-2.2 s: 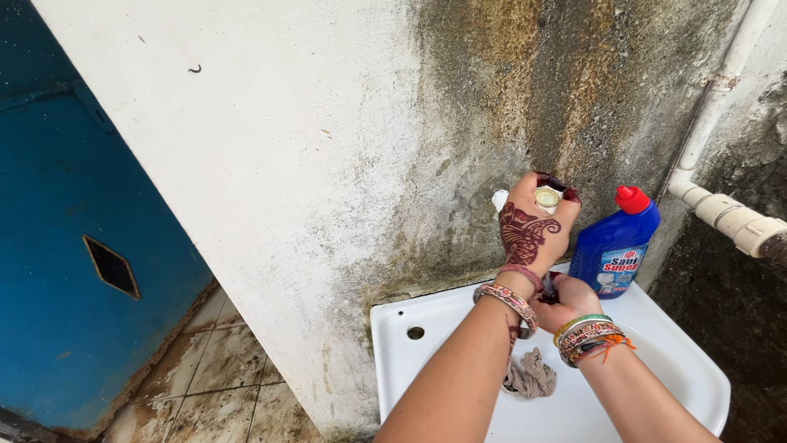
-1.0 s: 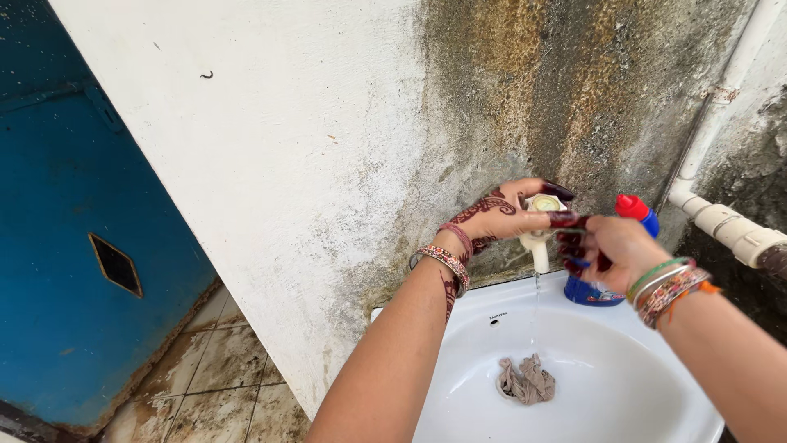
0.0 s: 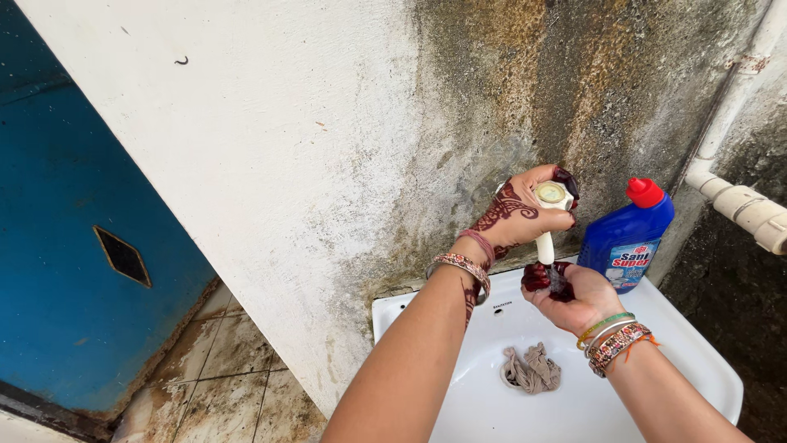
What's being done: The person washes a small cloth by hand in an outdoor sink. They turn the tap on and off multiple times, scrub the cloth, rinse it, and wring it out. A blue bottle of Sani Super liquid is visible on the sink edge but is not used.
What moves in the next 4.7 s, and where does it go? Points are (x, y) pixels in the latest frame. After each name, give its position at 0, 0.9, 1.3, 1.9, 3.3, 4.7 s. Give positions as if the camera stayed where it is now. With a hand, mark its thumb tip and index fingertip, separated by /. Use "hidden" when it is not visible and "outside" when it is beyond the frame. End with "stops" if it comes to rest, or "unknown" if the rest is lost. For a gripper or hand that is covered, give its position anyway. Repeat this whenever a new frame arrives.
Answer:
left hand: (570, 220)/(570, 201) (507, 182)/(510, 180) (501, 173)/(502, 164) (581, 191)/(586, 187) (534, 181)/(543, 172) (582, 198)/(554, 183)
right hand: (558, 269)/(547, 262) (530, 136)/(516, 134) (542, 152)/(533, 148) (552, 248)/(539, 242) (557, 124)/(545, 117) (566, 247)/(548, 249)

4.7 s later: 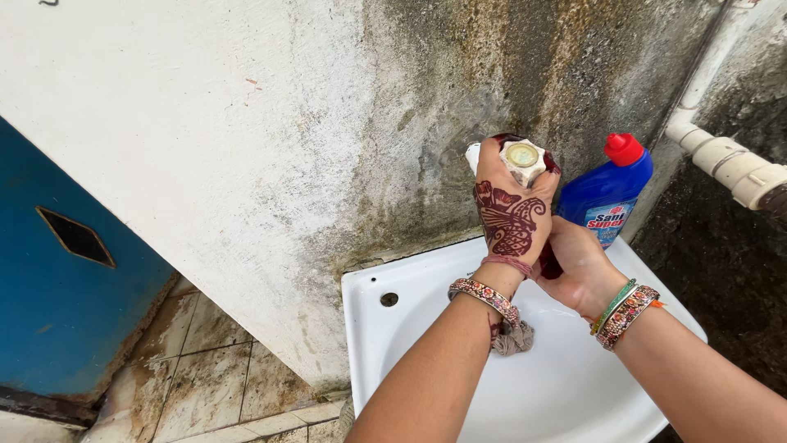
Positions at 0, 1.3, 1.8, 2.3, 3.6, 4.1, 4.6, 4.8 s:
small beige cloth: (514, 336) (527, 321) (532, 298) (521, 283) (506, 292) (501, 288) (512, 296) (518, 272)
left hand: (553, 163)/(522, 147) (521, 314)/(517, 304) (541, 290)/(504, 237) (525, 300)/(511, 267) (469, 288)/(463, 279) (501, 289)/(499, 244) (530, 298)/(523, 260) (525, 302)/(502, 263)
right hand: (540, 215)/(521, 218) (529, 309)/(533, 299) (545, 244)/(531, 231) (593, 215)/(577, 206) (517, 278)/(514, 270) (511, 253)/(496, 243) (510, 244)/(503, 236) (558, 244)/(538, 234)

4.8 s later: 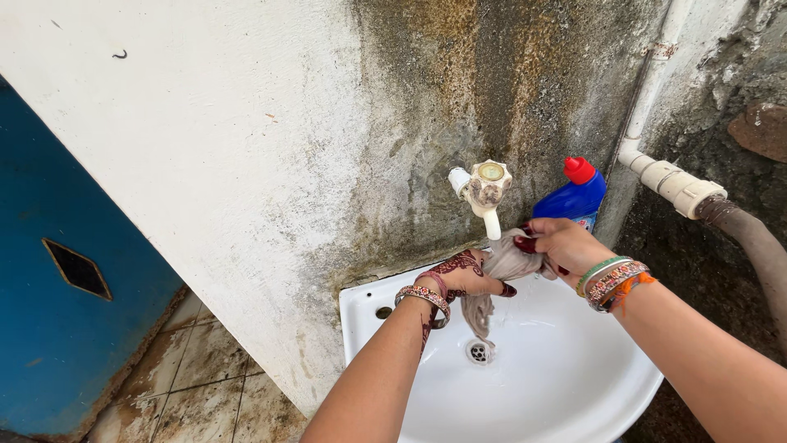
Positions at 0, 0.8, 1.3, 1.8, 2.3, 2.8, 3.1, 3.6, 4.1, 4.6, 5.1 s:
small beige cloth: (502, 268) (502, 283) (497, 280) (494, 305) (501, 273) (571, 272) (556, 255) (515, 266) (536, 287) (529, 282) (520, 280)
left hand: (510, 295)/(489, 267) (514, 266)/(499, 263) (475, 258)/(461, 264) (536, 170)/(490, 162) (504, 196)/(504, 179) (575, 250)/(555, 203) (553, 245)/(561, 248) (548, 266)/(531, 279) (543, 301)/(528, 306) (526, 287)/(522, 271) (530, 302)/(531, 300)
right hand: (534, 246)/(517, 239) (497, 286)/(492, 254) (488, 287)/(477, 279) (492, 266)/(493, 256) (489, 272)/(491, 268) (559, 267)/(538, 228) (570, 235)/(549, 211) (581, 292)/(536, 239) (547, 278)/(542, 271) (536, 331)/(545, 334) (564, 316)/(534, 255)

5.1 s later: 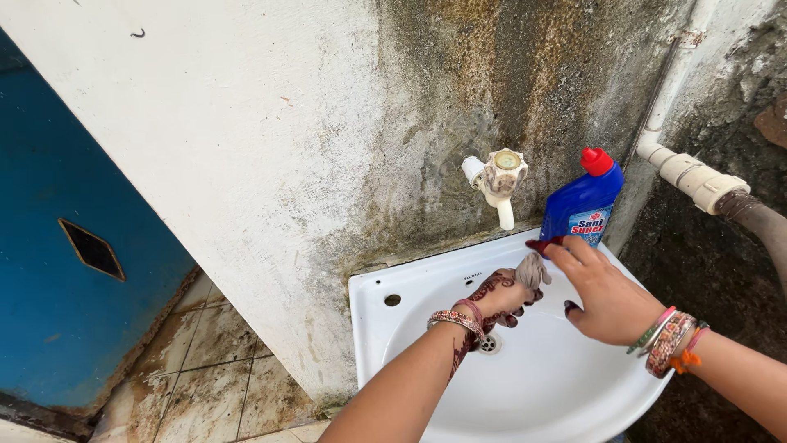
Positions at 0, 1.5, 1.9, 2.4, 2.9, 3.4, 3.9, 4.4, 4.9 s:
small beige cloth: (530, 272) (546, 274) (553, 284) (559, 279) (562, 286) (522, 285) (526, 234) (498, 218) (470, 176)
left hand: (539, 295)/(540, 293) (545, 312)/(529, 266) (544, 304)/(536, 260) (553, 296)/(548, 247) (539, 267)/(553, 253) (555, 238)/(545, 222) (483, 223)/(471, 222) (440, 176)/(439, 167) (455, 143)/(475, 81)
right hand: (574, 310)/(546, 247) (578, 275)/(570, 279) (593, 261)/(588, 259) (606, 205)/(582, 220) (612, 251)/(585, 207) (548, 275)/(541, 240) (573, 213)/(561, 226) (569, 217)/(552, 208) (478, 105)/(458, 103)

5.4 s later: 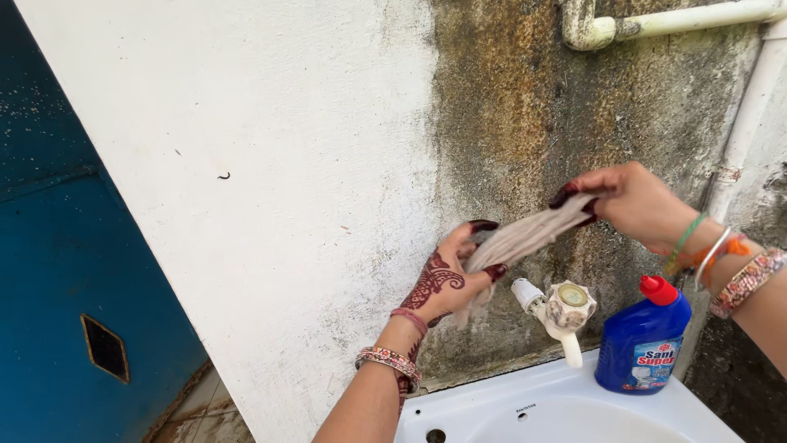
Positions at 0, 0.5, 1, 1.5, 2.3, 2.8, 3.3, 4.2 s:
small beige cloth: (523, 239) (524, 279) (504, 298) stops
cream plastic tap knob: (571, 304) (571, 304) (571, 304) (555, 273) (561, 287) (566, 286) (567, 291) (557, 294)
left hand: (497, 272)/(495, 231) (514, 287)/(523, 269) (596, 267)/(599, 244) (561, 261)/(561, 263) (586, 297)/(582, 292) (595, 289)/(580, 283) (589, 286)/(571, 273) (507, 377)/(523, 374)
right hand: (584, 207)/(559, 193) (571, 317)/(556, 304) (578, 310)/(567, 306) (551, 343)/(543, 337) (551, 351)/(540, 342) (549, 341)/(531, 333) (560, 346)/(551, 341) (533, 405)/(519, 385)

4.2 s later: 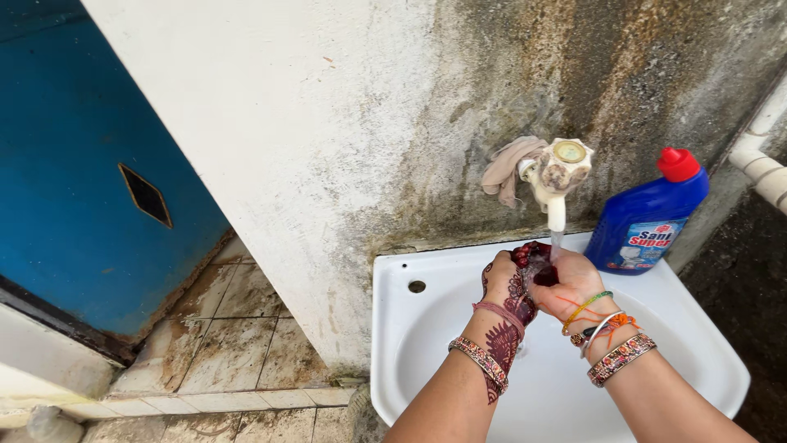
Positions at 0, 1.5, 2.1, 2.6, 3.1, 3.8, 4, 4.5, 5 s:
left hand: (509, 255)/(526, 253) (550, 237)/(570, 239) (424, 288)/(431, 309) (452, 283)/(464, 304) (571, 257)/(587, 252) (507, 278)/(521, 283) (452, 320)/(460, 330) (456, 350)/(459, 357) (550, 240)/(564, 243)
right hand: (530, 281)/(520, 263) (594, 238)/(589, 232) (435, 307)/(425, 312) (503, 283)/(485, 282) (613, 253)/(595, 240) (538, 272)/(525, 269) (468, 317)/(451, 313) (479, 324)/(464, 322) (583, 243)/(581, 237)

